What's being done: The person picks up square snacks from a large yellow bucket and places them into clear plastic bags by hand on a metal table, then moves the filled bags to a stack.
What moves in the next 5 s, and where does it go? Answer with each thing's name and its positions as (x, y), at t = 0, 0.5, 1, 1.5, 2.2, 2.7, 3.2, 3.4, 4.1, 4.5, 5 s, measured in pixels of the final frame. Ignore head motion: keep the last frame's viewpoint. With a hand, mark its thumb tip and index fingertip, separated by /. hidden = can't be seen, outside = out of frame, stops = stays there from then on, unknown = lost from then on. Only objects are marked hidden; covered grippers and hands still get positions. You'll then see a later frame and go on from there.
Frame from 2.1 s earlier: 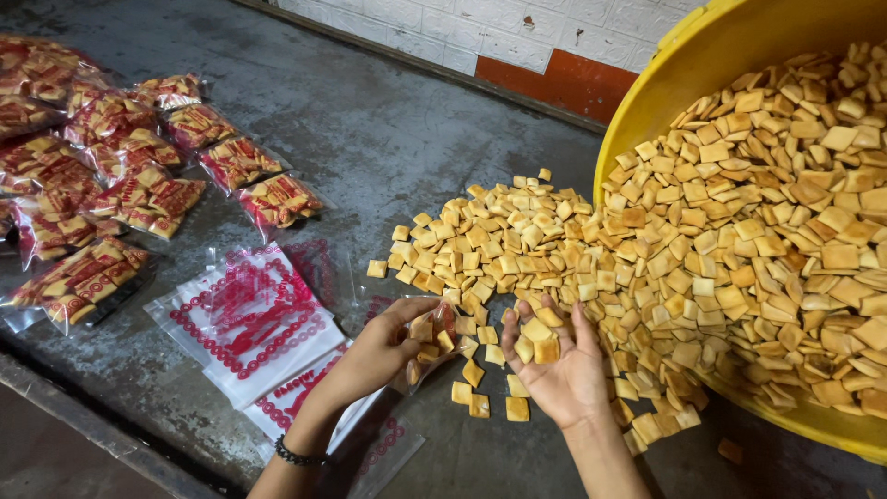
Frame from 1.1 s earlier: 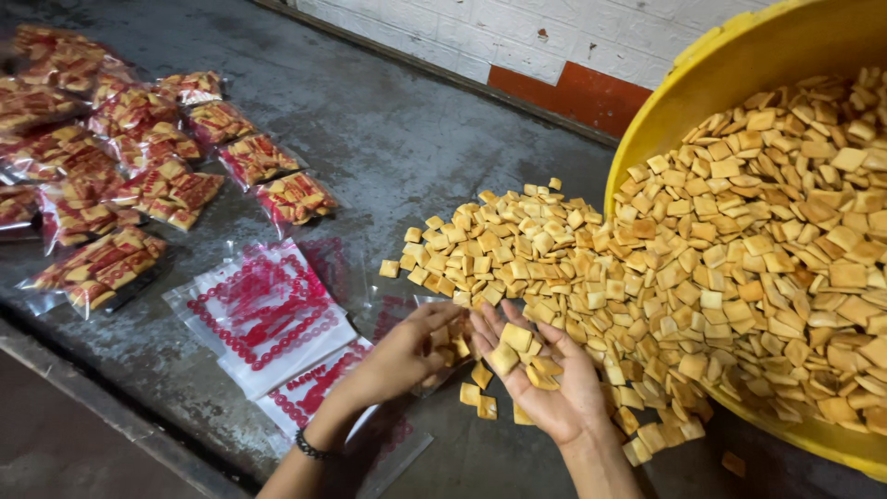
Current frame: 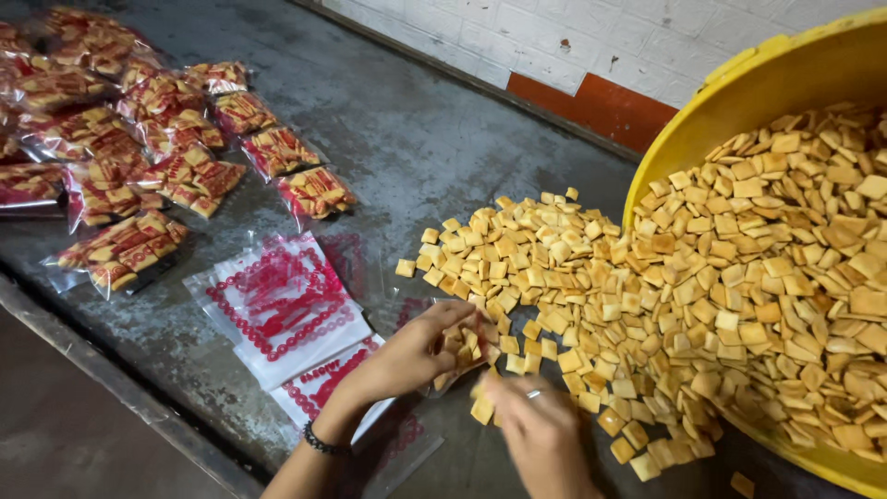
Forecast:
clear plastic snack bag with red print: (455, 349) (440, 330) (442, 332) (447, 332) (473, 362) (468, 352) stops
handful of square crackers: hidden hidden (564, 336) (576, 324) (529, 326) hidden hidden hidden hidden hidden hidden
handful of square crackers: hidden hidden hidden hidden hidden hidden hidden (566, 333) (598, 338) (576, 343) hidden
left hand: (451, 364)/(482, 314) (417, 329)/(446, 287) (416, 332)/(448, 292) (415, 333)/(451, 292) (472, 382)/(496, 321) (452, 359)/(482, 307) (442, 350)/(471, 304) (443, 349)/(472, 304) (440, 350)/(474, 308) stops
right hand: (494, 399)/(484, 387) (463, 393)/(485, 340) (575, 320)/(562, 310) (598, 314)/(583, 292) (550, 302)/(541, 299) (551, 322)/(553, 304) (534, 343)/(548, 333) (551, 336)/(556, 332) (620, 323)/(597, 302) (581, 327)/(565, 310) (511, 388)/(518, 368)

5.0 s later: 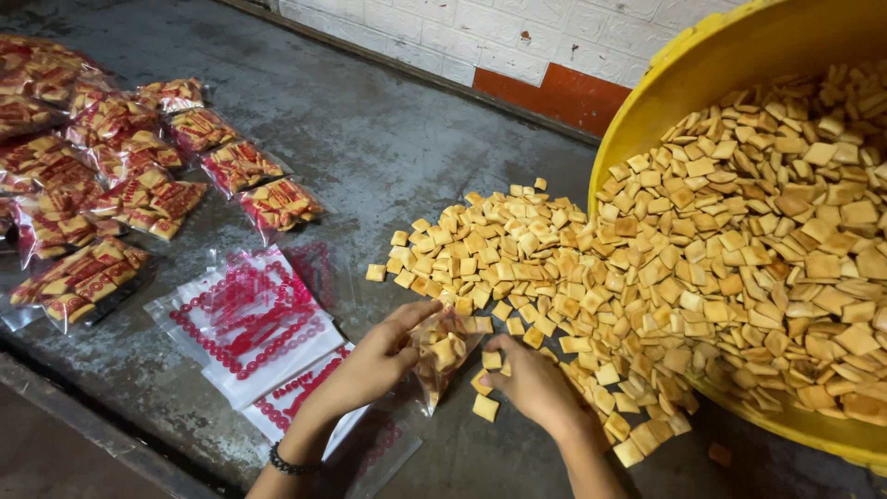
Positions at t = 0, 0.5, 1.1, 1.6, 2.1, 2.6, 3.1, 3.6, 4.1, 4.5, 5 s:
clear plastic snack bag with red print: (439, 355) (446, 366) (439, 370) (441, 363) (426, 351) (429, 350) (431, 351) (430, 353) (430, 382) (476, 359) (489, 419)
handful of square crackers: (496, 369) (491, 387) (478, 323) hidden hidden hidden hidden hidden hidden hidden hidden
handful of square crackers: hidden hidden hidden hidden hidden (560, 335) (550, 314) (545, 321) (489, 324) (493, 342) hidden
left hand: (413, 362)/(446, 312) (427, 375)/(466, 322) (437, 390)/(472, 319) (436, 371)/(460, 317) (399, 346)/(435, 304) (400, 350)/(438, 308) (400, 350)/(434, 307) (398, 351)/(434, 306) (437, 387)/(469, 316) (491, 381)/(493, 302) (441, 387)/(519, 340)
right hand: (485, 388)/(491, 367) (478, 403)/(473, 387) (469, 296)/(461, 315) (519, 306)/(505, 314) (515, 357)/(524, 322) (571, 309)/(560, 314) (570, 305)/(532, 285) (564, 306)/(534, 284) (507, 299)/(493, 292) (520, 308)/(502, 289) (506, 453)/(516, 358)

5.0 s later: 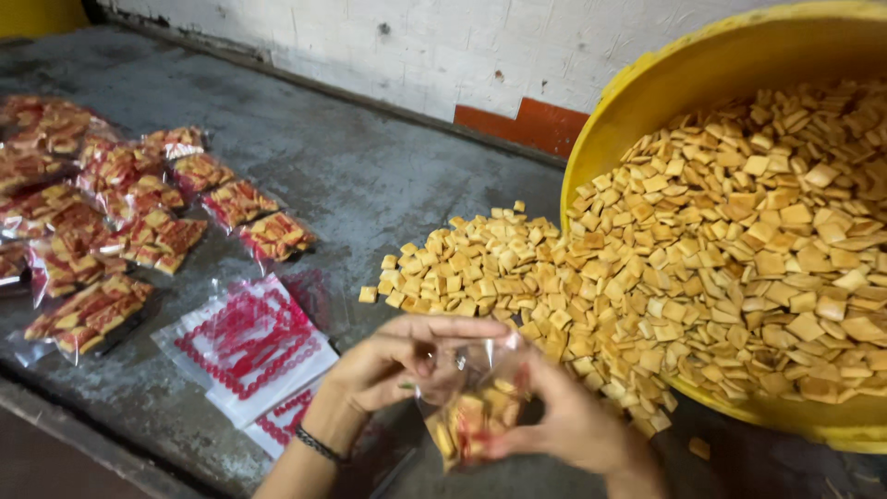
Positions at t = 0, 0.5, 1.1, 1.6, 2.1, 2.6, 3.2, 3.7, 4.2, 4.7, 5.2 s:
clear plastic snack bag with red print: (471, 409) (524, 362) (533, 382) (516, 381) (508, 386) (502, 379) (501, 384) (491, 387) (487, 378) (474, 322) (479, 322)
left hand: (427, 380)/(494, 337) (530, 422)/(533, 390) (524, 421)/(538, 403) (495, 383)/(498, 355) (516, 403)/(514, 373) (484, 358)/(493, 331) (471, 349)/(481, 362) (489, 361)/(495, 345) (473, 349)/(474, 350) (430, 320)/(420, 336) (436, 326)/(455, 322)
right hand: (488, 439)/(494, 356) (578, 318)/(552, 321) (602, 317)/(557, 334) (579, 322)/(528, 340) (565, 323)/(524, 329) (539, 338)/(533, 339) (534, 348)/(529, 352) (523, 347)/(513, 357) (532, 363)/(525, 375) (506, 354)/(520, 365) (523, 333)/(513, 324)

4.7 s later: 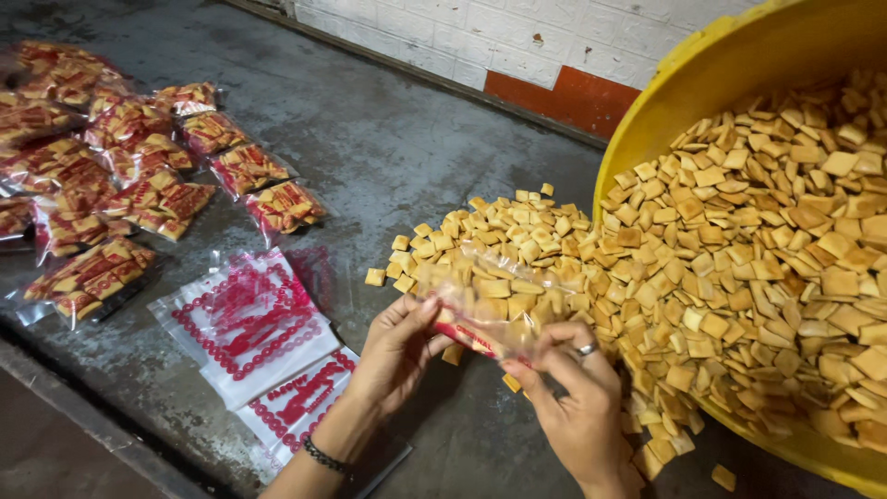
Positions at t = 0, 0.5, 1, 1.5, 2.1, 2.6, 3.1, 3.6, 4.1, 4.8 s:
clear plastic snack bag with red print: (485, 316) (490, 316) (485, 314) (346, 174) (330, 158) stops
clear plastic snack bag with red print: hidden hidden (235, 304) (235, 304) (241, 306) (251, 296) (292, 294) (312, 291) (312, 307) (318, 315)
handful of square crackers: hidden hidden hidden hidden hidden hidden hidden hidden (570, 369) (529, 335)
left hand: (435, 315)/(422, 331) (439, 329)/(461, 324) (439, 320)/(448, 306) (333, 203)/(330, 196) (315, 313)/(275, 287) (300, 301)/(285, 290) (288, 296)/(287, 276) (287, 280)/(285, 280) (300, 291)/(277, 324) (294, 291)/(301, 292)
right hand: (515, 366)/(531, 379) (538, 335)/(528, 323) (525, 339)/(506, 332) (456, 368)/(446, 369) (457, 374)/(446, 376) (448, 376)/(440, 377) (454, 370)/(446, 372) (692, 454)/(689, 438) (542, 400)/(553, 370) (548, 324)/(528, 307)

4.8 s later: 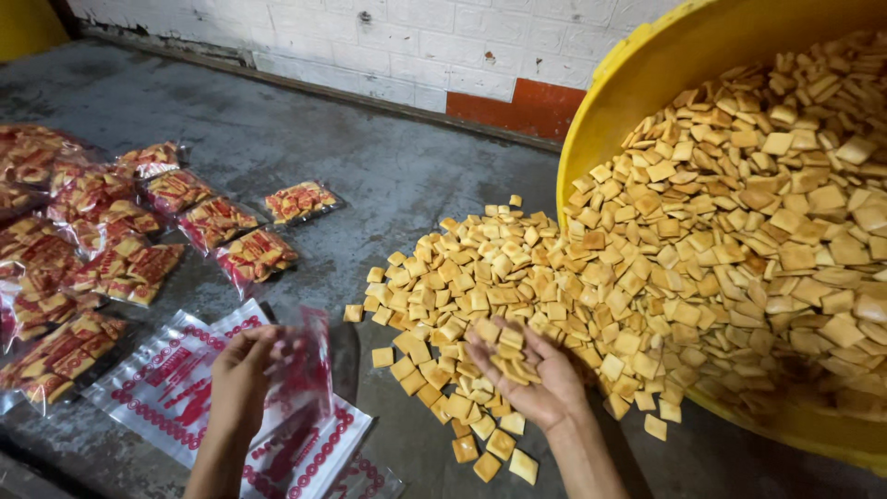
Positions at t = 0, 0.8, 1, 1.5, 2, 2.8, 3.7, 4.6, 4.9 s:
clear plastic snack bag with red print: (298, 363) (385, 388) (389, 373) (382, 375) (373, 329) (432, 402) (419, 381) stops
handful of square crackers: (509, 352) (515, 359) (511, 360) (514, 357) (505, 359) (475, 408) hidden hidden hidden
left hand: (273, 341)/(281, 341) (387, 338)/(377, 348) (369, 339)/(364, 329) (368, 342)/(374, 330) (388, 354)/(389, 317) (456, 427)/(478, 369) (402, 376)/(413, 334) stops
right hand: (525, 338)/(504, 324) (523, 339)/(502, 324) (513, 343)/(499, 331) (523, 352)/(501, 320) (515, 372)/(495, 327) (493, 377)/(473, 360) (527, 343)/(507, 337) (534, 342)/(514, 319) (538, 342)/(511, 322)

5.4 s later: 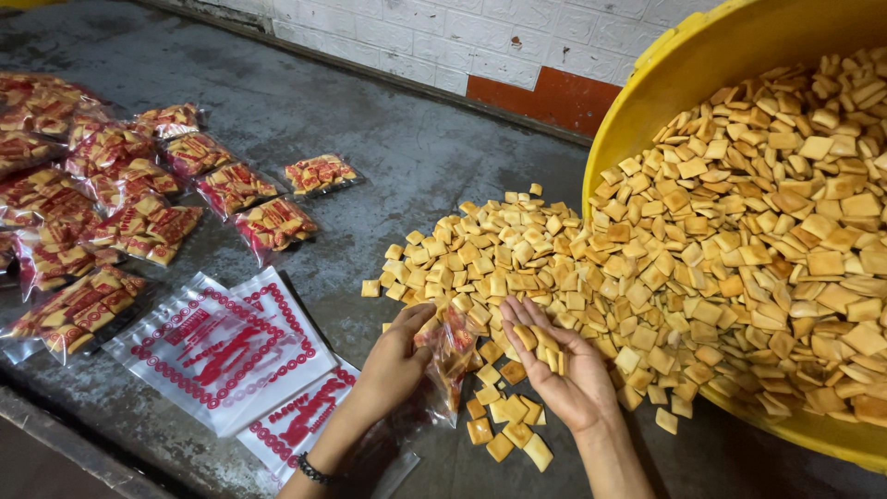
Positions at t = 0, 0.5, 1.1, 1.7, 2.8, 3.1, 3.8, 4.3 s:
clear plastic snack bag with red print: (446, 356) (448, 358) (449, 359) (484, 406) (441, 383) (444, 384) (472, 392) (422, 368)
handful of square crackers: (542, 347) (546, 357) (545, 359) (539, 378) hidden hidden hidden hidden
handful of square crackers: hidden hidden hidden hidden (536, 341) (535, 343) (489, 379) hidden
left hand: (430, 350)/(438, 313) (430, 352)/(438, 314) (428, 358)/(440, 316) (497, 442)/(515, 369) (425, 363)/(446, 326) (429, 366)/(452, 328) (467, 402)/(483, 343) (396, 352)/(420, 304)
right hand: (548, 336)/(525, 306) (558, 327)/(534, 309) (564, 324)/(542, 305) (558, 340)/(540, 337) (556, 321)/(540, 325) (563, 322)/(529, 313) (539, 353)/(528, 349) (468, 383)/(477, 363)

